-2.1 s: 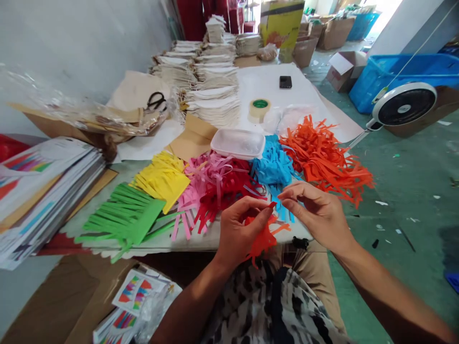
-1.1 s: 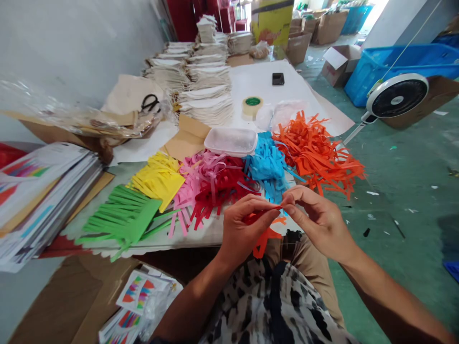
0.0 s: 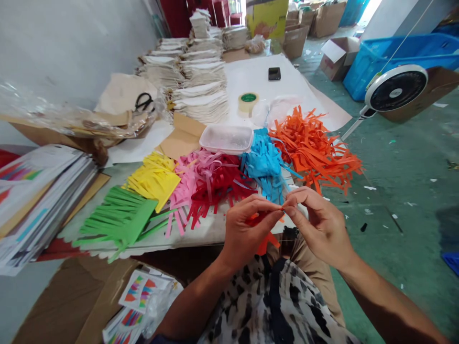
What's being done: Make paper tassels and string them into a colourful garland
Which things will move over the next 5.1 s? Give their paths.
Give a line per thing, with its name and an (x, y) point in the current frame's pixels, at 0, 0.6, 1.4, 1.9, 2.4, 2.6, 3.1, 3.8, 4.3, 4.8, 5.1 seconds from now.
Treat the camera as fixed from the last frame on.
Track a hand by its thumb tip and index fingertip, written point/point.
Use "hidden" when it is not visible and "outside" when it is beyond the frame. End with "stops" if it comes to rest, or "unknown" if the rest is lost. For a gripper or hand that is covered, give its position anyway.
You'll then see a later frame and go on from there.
orange paper tassel: (267, 235) (270, 230) (284, 237) (322, 227) (430, 157) (404, 170) (350, 168) (344, 171) stops
left hand: (286, 213)/(286, 214) (290, 209)/(287, 212) (302, 217)/(299, 214) (326, 216)/(311, 231) (316, 162)/(321, 165) (325, 157)/(322, 160) (300, 127)/(294, 117) (256, 177)/(259, 175) (241, 183)/(243, 187) (248, 169)/(252, 167) (251, 163)/(252, 164)
right hand: (286, 208)/(287, 212) (292, 207)/(290, 208) (303, 211)/(301, 219) (380, 189)/(372, 191) (453, 170)/(441, 159) (411, 176)/(412, 164) (330, 193)/(315, 189) unknown

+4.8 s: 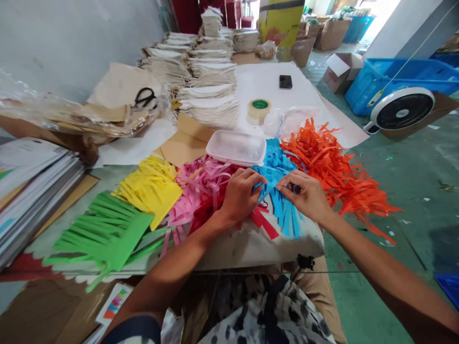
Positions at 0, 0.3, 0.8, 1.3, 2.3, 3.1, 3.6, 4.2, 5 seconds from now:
blue fringed tissue paper tassel: (274, 182) (275, 181) (287, 179) (423, 272) (326, 324) (294, 250) (286, 237) (297, 241) (298, 241)
left hand: (263, 186)/(267, 184) (267, 181)/(267, 181) (268, 181)/(267, 185) (315, 206)/(326, 204) outside/(355, 338) (285, 258)/(275, 229) (307, 278)/(318, 252) (292, 246)/(286, 249) (292, 234)/(294, 229)
right hand: (277, 187)/(279, 189) (281, 187)/(278, 187) (308, 188)/(306, 186) outside outside (326, 257)/(322, 254) (326, 261)/(327, 233) (324, 247)/(323, 251) (315, 240)/(319, 240)

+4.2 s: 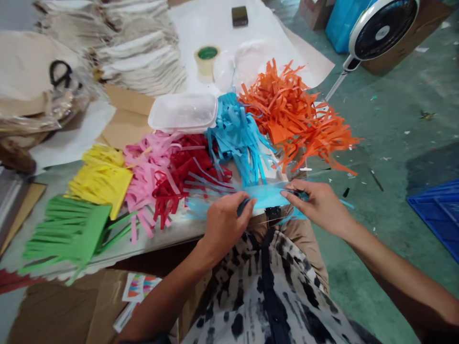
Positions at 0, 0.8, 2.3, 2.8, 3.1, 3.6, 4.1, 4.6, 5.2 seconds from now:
blue fringed tissue paper tassel: (264, 196) (266, 195) (273, 191) (273, 191) (271, 199) (270, 199) (266, 200) (260, 201) (276, 204)
left hand: (253, 201)/(250, 205) (253, 190)/(254, 185) (276, 206)/(276, 195) (266, 202)/(270, 199) (261, 209)/(260, 209) (256, 197)/(248, 203) (260, 197)/(261, 193) (234, 199)/(240, 205) (268, 222)/(274, 209)
right hand: (283, 194)/(286, 198) (279, 190)/(285, 190) (285, 203)/(281, 197) (287, 200)/(283, 197) (290, 204)/(290, 202) (285, 197)/(292, 197) (289, 208)/(273, 200) (302, 216)/(288, 205) (292, 216)/(284, 209)

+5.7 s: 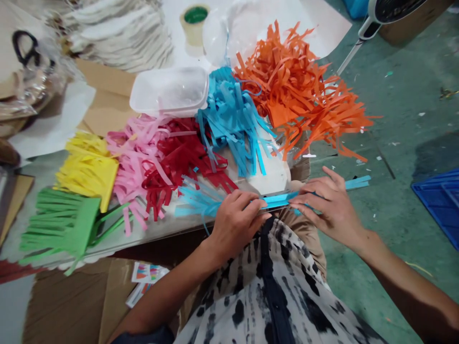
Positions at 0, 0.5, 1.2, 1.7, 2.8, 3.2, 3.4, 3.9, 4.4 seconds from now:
blue fringed tissue paper tassel: (276, 201) (275, 199) (264, 201) (280, 204) (281, 202) (267, 205) (270, 208) (270, 214) (245, 248)
left hand: (269, 213)/(265, 207) (261, 196)/(253, 202) (243, 196)/(232, 202) (275, 213)/(282, 205) (259, 205)/(267, 203) (262, 217)/(271, 209) (260, 218)/(268, 212) (267, 216)/(270, 212) (275, 234)/(270, 228)
right hand: (295, 205)/(291, 203) (288, 189)/(297, 192) (299, 211)/(282, 202) (294, 210)/(283, 207) (297, 203)/(292, 198) (284, 212)/(274, 209) (285, 212)/(276, 210) (288, 215)/(273, 220) (281, 213)/(276, 217)

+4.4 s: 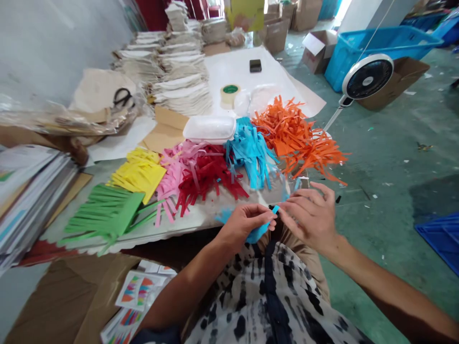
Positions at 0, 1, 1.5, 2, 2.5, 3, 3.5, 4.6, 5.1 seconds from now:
blue fringed tissue paper tassel: (257, 229) (215, 212) (199, 205) (219, 230) (283, 280) (309, 308) (334, 343) (295, 246) (244, 265)
left hand: (278, 216)/(274, 219) (236, 185)/(231, 180) (217, 186)/(218, 190) (224, 199)/(226, 194) (285, 244)/(285, 241) (312, 271)/(310, 266) (328, 290)/(328, 288) (299, 234)/(301, 232) (266, 252)/(270, 252)
right hand: (282, 208)/(279, 210) (226, 145)/(228, 150) (221, 135)/(221, 134) (230, 164)/(235, 167) (286, 233)/(281, 226) (317, 260)/(315, 252) (333, 283)/(332, 279) (300, 228)/(297, 225) (275, 246)/(274, 250)

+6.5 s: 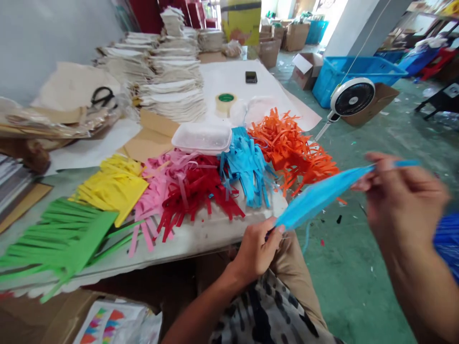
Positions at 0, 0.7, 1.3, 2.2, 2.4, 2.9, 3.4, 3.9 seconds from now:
blue fringed tissue paper tassel: (319, 196) (331, 140) (300, 151) (273, 147) (273, 147) (273, 147) (273, 147) hidden
blue fringed tissue paper sheet: (245, 164) (245, 164) (245, 164) (245, 164) (242, 163) (245, 163) (257, 157) (269, 168)
left hand: (283, 229)/(286, 238) (319, 199)/(313, 180) (285, 207)/(285, 206) (233, 180)/(230, 181) (225, 175)/(231, 174) (229, 163)/(235, 160) (231, 169)/(232, 172) (223, 167)/(229, 167)
right hand: (383, 165)/(365, 168) (334, 133)/(327, 122) (296, 183)/(289, 178) (249, 175)/(246, 172) (248, 170)/(246, 169) (248, 160)/(251, 162) (259, 139)/(264, 143) (272, 159)/(271, 146)

